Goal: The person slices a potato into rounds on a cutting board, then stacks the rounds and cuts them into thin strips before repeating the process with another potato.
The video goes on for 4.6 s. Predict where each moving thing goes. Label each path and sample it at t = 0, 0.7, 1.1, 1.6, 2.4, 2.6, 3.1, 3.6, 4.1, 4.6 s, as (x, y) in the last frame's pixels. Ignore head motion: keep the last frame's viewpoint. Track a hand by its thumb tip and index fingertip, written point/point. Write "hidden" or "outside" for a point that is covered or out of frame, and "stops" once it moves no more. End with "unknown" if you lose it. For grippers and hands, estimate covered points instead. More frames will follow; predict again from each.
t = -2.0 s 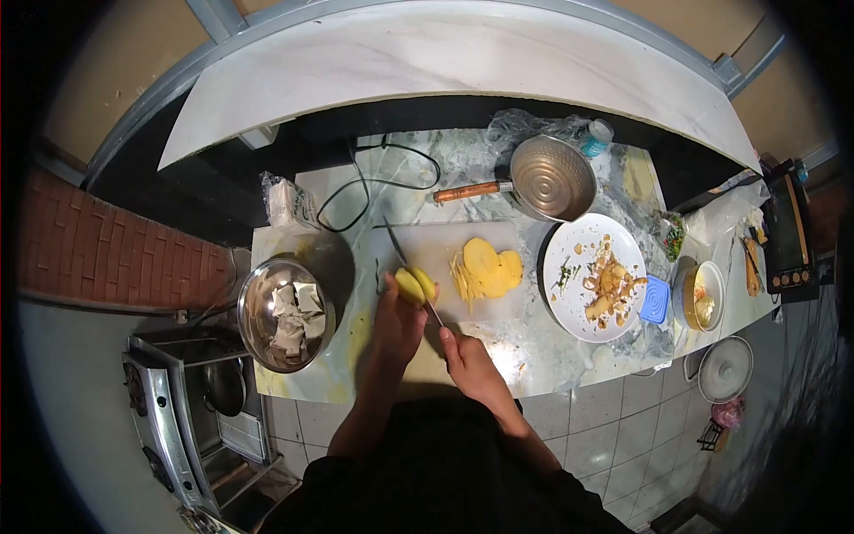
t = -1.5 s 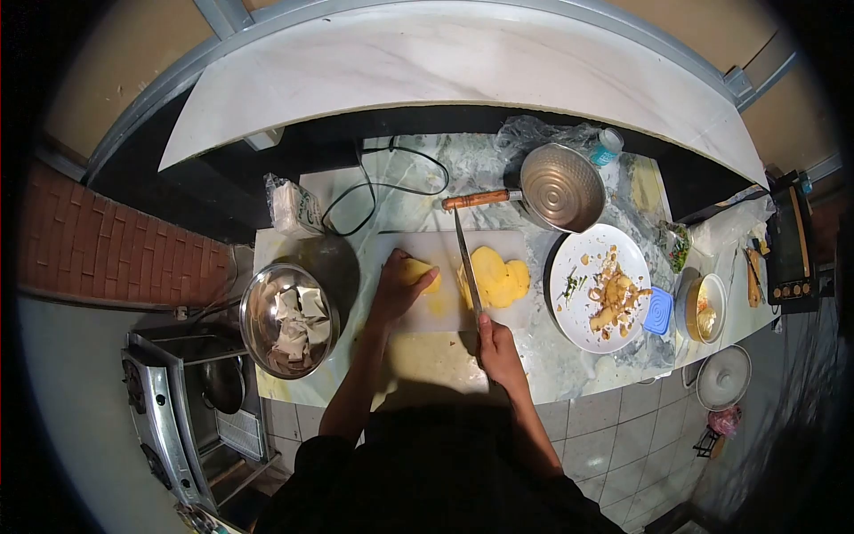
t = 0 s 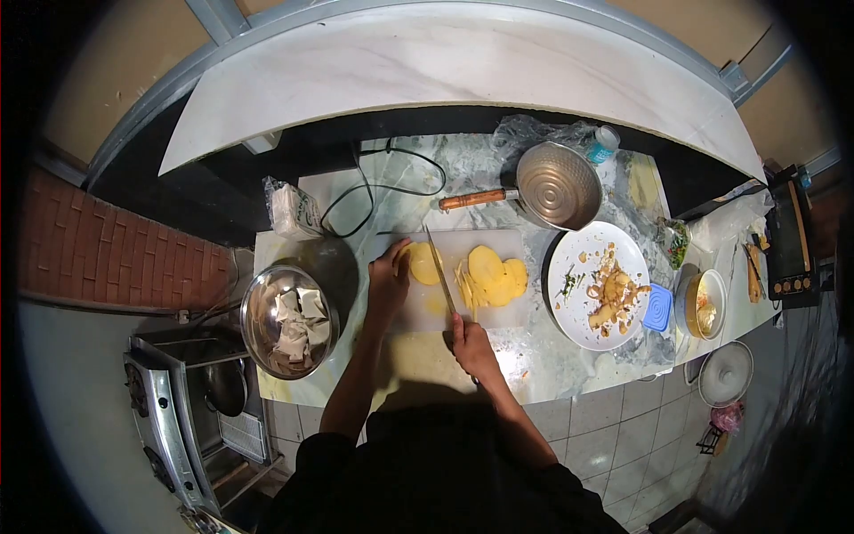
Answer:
kitchen knife: (443, 283) (451, 289) (463, 291) (456, 295) (452, 297) stops
peeled potato piece: (423, 263) (425, 264) (423, 272) (442, 303) (438, 292) stops
left hand: (405, 254)/(408, 240) (395, 267)/(391, 255) (423, 283)/(417, 265) (447, 325)/(444, 287) (448, 314)/(448, 289) stops
right hand: (456, 314)/(458, 336) (459, 322)/(460, 345) (469, 322)/(469, 352) (468, 327)/(470, 354) (462, 338)/(464, 344) stops

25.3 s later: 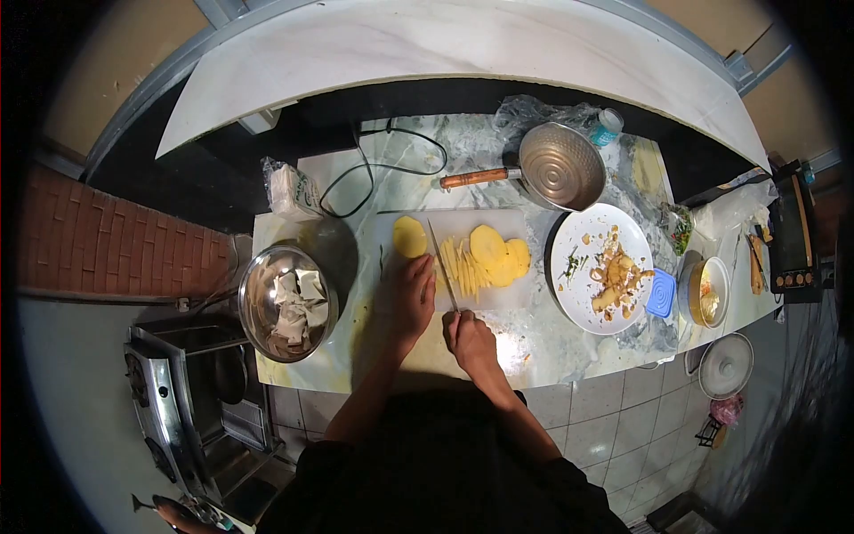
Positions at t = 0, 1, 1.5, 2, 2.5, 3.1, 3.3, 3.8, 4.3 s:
right hand: (454, 317)/(461, 322) (448, 315)/(457, 323) (454, 322)/(465, 327) (455, 318)/(466, 322) (461, 317)/(465, 321) (467, 309)/(468, 316) (462, 310)/(470, 311) (458, 313)/(474, 311) (464, 316)/(482, 310)

